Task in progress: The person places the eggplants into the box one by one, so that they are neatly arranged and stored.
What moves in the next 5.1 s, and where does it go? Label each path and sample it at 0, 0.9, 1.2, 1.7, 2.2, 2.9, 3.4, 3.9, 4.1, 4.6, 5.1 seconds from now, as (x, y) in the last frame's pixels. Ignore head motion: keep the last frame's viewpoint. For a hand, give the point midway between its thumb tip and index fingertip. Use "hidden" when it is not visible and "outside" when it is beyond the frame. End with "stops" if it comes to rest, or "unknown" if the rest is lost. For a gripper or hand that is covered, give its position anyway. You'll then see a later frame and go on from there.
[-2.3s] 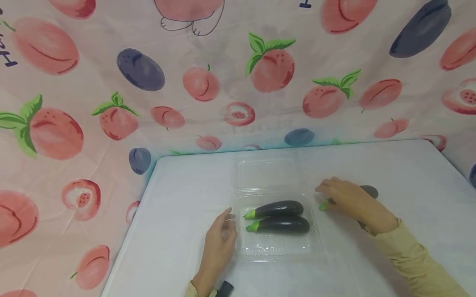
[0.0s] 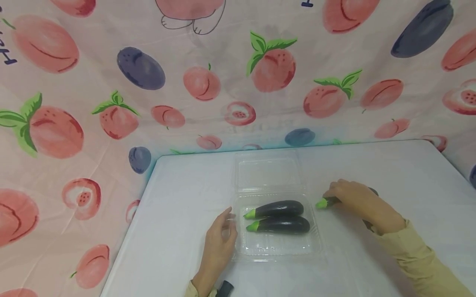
dark purple eggplant with green stem: (349, 197) (349, 195) (350, 195) (345, 195) (334, 195) (320, 199) (311, 203) (303, 206) (299, 208) (291, 211) (285, 215)
right hand: (330, 202) (331, 199) (332, 200) (326, 199) (316, 200) (302, 203) (295, 206) (288, 210) (284, 211) (277, 215) (270, 219)

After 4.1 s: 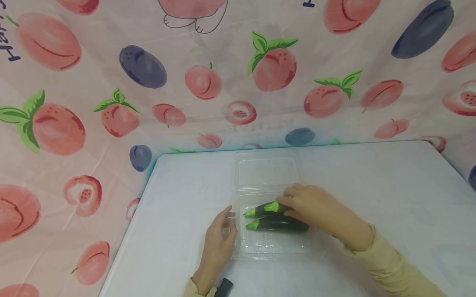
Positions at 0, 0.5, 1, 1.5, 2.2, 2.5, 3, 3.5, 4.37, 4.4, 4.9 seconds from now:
dark purple eggplant with green stem: (299, 206) (291, 209) (285, 213) (281, 220) (279, 228) (278, 232) (277, 236) (277, 237) stops
right hand: (284, 210) (277, 213) (270, 217) (265, 223) (263, 232) (262, 235) (259, 237) (259, 238) (261, 242) stops

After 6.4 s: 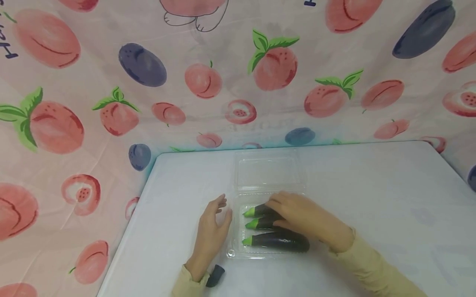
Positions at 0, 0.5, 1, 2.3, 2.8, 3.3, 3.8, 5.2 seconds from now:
left hand: (229, 202) (229, 195) (228, 190) (233, 184) (234, 181) stops
right hand: (272, 215) (279, 202) (287, 192) (301, 178) (302, 177) (302, 178) (301, 178) (306, 171)

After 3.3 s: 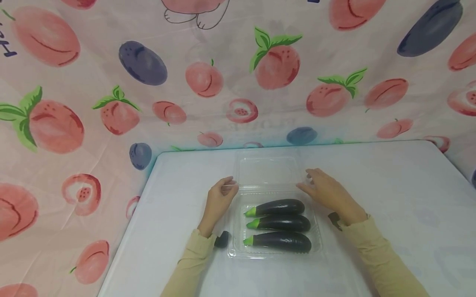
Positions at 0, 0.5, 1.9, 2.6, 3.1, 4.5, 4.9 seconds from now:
right hand: (304, 178) (303, 178) (308, 171) (311, 169) (311, 171) (313, 181) (313, 184)

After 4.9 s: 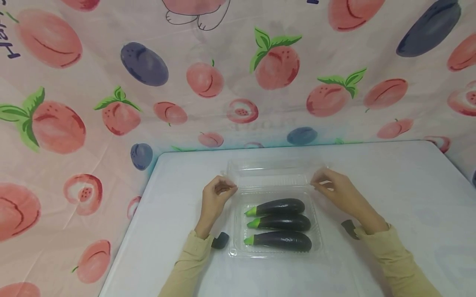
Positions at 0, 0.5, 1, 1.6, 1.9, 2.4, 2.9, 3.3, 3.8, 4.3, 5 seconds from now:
clear plastic clamshell box: (275, 209) (276, 213) (275, 217) (275, 218) stops
left hand: (235, 187) (236, 188) (233, 190) (233, 190) (234, 192) (235, 196) (235, 197) (235, 196) (235, 195) (232, 202) (233, 214)
right hand: (314, 184) (313, 183) (315, 189) (317, 191) (317, 192) (315, 196) (317, 198) stops

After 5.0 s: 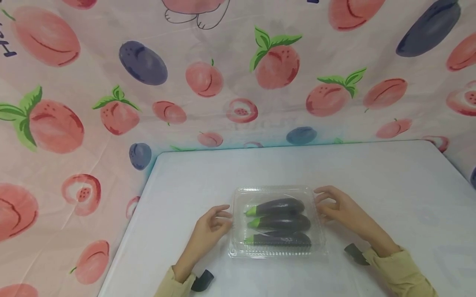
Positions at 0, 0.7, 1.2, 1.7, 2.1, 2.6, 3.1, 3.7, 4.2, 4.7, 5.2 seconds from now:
left hand: (232, 214) (232, 228) (234, 233) stops
right hand: (318, 199) (318, 199) (318, 198) (319, 201) (321, 207) (322, 216) (323, 224) stops

